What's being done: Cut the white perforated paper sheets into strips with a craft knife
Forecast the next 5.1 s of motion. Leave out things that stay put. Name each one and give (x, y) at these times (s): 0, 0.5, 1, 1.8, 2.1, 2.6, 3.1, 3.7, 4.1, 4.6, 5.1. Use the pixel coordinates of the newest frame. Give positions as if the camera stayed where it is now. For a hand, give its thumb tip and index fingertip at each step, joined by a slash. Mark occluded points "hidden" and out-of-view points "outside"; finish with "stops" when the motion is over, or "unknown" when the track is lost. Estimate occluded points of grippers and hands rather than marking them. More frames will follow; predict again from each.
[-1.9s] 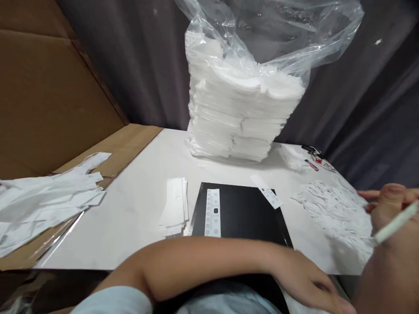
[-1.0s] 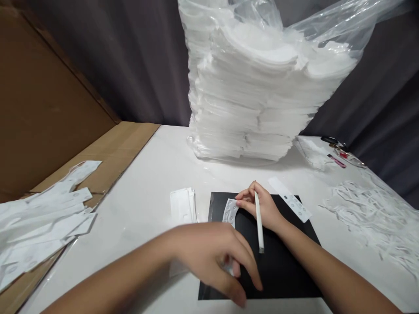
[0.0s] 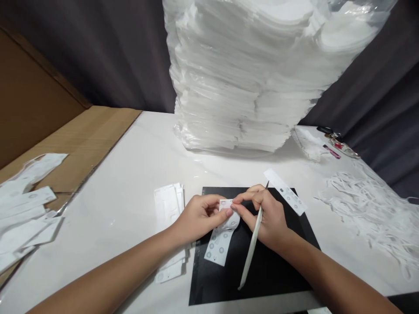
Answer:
white craft knife: (254, 237) (244, 235) (247, 233) (273, 197) (273, 233) (265, 241) (280, 211) (337, 243) outside (284, 313) (320, 227)
white patterned paper strip: (223, 232) (220, 237) (222, 243) (191, 226) hidden hidden hidden hidden hidden hidden hidden
white patterned paper strip: (285, 192) (285, 192) (285, 192) (280, 199) (247, 205) (222, 214) (226, 207) (211, 234) (214, 214) (210, 211) (211, 219)
left hand: (231, 209)/(228, 215) (229, 213)/(219, 225) (228, 208)/(222, 218) (190, 180)/(187, 167) (218, 200)/(219, 176) (215, 196)/(205, 167) (214, 208)/(211, 174) (214, 233)/(223, 201) (215, 203)/(213, 190) (212, 217)/(219, 198) (210, 224)/(218, 202)
right hand: (236, 204)/(253, 213) (239, 210)/(234, 221) (240, 204)/(238, 214) (278, 195)/(281, 189) (247, 214)/(268, 202) (241, 232)/(253, 212) (255, 200)/(269, 192) (306, 205)/(303, 213) (253, 306)/(248, 294) (252, 262)/(257, 261) (310, 205)/(318, 212)

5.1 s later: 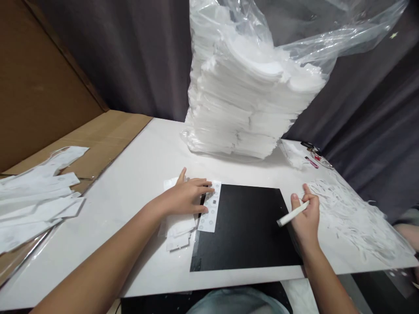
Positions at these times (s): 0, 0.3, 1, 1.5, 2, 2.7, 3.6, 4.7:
white craft knife: (295, 212) (297, 211) (257, 227) (257, 230) (256, 230) (263, 243) (265, 207) (264, 212)
white patterned paper strip: (210, 206) (212, 206) (217, 207) (217, 207) (217, 207) (217, 208) (225, 231) (228, 212)
left hand: (209, 209)/(216, 193) (211, 212)/(219, 192) (215, 229)/(220, 193) unknown
right hand: (287, 194)/(294, 202) (291, 188)/(290, 193) (226, 232)/(226, 234) (227, 234)/(225, 239) (225, 233)/(227, 240) (236, 218)/(231, 220) (238, 201)/(236, 205) (244, 195)/(241, 195)

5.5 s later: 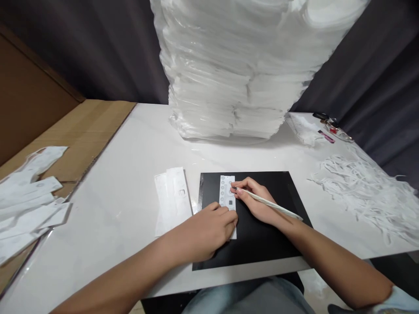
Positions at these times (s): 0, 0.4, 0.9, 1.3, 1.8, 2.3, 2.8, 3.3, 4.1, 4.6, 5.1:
white craft knife: (267, 202) (267, 204) (266, 204) (263, 210) (268, 208) (267, 212) (255, 251) (313, 175) (281, 178) (271, 188) (261, 203)
white patterned paper strip: (228, 206) (228, 206) (228, 205) (228, 206) (228, 209) (229, 209) (228, 209) (230, 216) (167, 207) hidden hidden
stack of white paper strips: (174, 201) (174, 201) (174, 201) (174, 201) (174, 201) (174, 201) (174, 201) (174, 201) (174, 201) (166, 213) (172, 207)
left hand: (222, 230)/(227, 235) (229, 233)/(224, 238) (235, 231)/(231, 235) (232, 239)/(234, 245) (224, 222)/(230, 190) (229, 228)/(228, 193) (231, 229)/(227, 194) (231, 216)/(237, 193) (160, 198)/(146, 182) (166, 194)/(160, 190) (181, 201)/(175, 192)
right hand: (237, 191)/(235, 191) (237, 191)/(237, 193) (237, 191)/(236, 192) (235, 196)/(234, 196) (236, 202)/(237, 208) (235, 204)/(235, 210) (233, 210)/(226, 213) (304, 167)/(301, 170) (273, 169)/(265, 167) (269, 172)/(268, 181) (249, 199)/(254, 191)

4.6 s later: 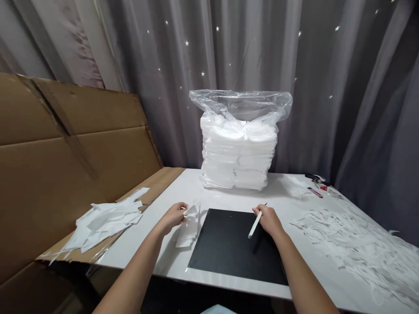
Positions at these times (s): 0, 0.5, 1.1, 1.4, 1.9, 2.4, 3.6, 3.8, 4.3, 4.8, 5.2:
white craft knife: (257, 222) (248, 232) (235, 229) (233, 233) (235, 232) (235, 234) (234, 222) (245, 217) (248, 211) (250, 209) (246, 212)
stack of white paper strips: (189, 226) (193, 225) (221, 224) (219, 225) (222, 219) (224, 225) (225, 228) (224, 226) (222, 227) stops
left hand: (192, 212)/(190, 211) (199, 220)/(197, 215) (210, 230)/(212, 225) (212, 231)/(213, 214) (218, 221)/(218, 211) (220, 230)/(220, 212) (213, 234)/(219, 225) (213, 234)/(219, 226) (210, 236)/(216, 229) (210, 236)/(220, 228) (212, 229)/(215, 225)
right hand: (255, 208)/(255, 215) (240, 226)/(244, 221) (234, 230)/(235, 219) (229, 235)/(232, 221) (232, 231)/(235, 220) (234, 233)/(236, 223) (231, 217)/(237, 216) (239, 211)/(243, 210) (244, 202)/(242, 208) (252, 199)/(248, 203) (247, 203)/(248, 204)

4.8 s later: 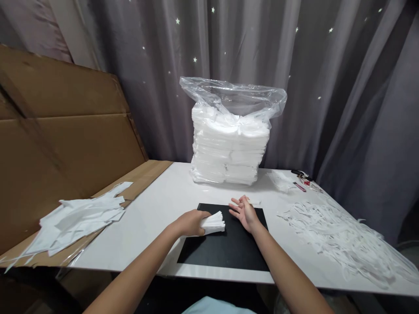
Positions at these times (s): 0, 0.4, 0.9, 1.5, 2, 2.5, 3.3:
white craft knife: (241, 204) (236, 207) (234, 215) (231, 209) (240, 204) stops
stack of white paper strips: (211, 223) (211, 221) (198, 197) (198, 198) (214, 201) (212, 199) (214, 205)
left hand: (200, 232)/(210, 223) (202, 224)/(205, 220) (202, 198)/(203, 192) (205, 190)/(213, 190) (217, 198)/(216, 191) (205, 189)/(214, 193) (213, 181)/(206, 179)
right hand: (243, 194)/(239, 198) (237, 198)/(238, 199) (241, 210)/(239, 206) (236, 205)/(233, 198) (225, 205)/(216, 205) (217, 217)/(216, 204) (218, 225)/(220, 219)

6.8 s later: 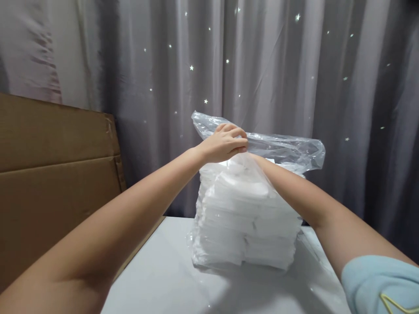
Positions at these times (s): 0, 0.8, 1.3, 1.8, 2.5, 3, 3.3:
left hand: (246, 149)/(243, 152) (192, 137)/(208, 148) (202, 150)/(217, 159) unknown

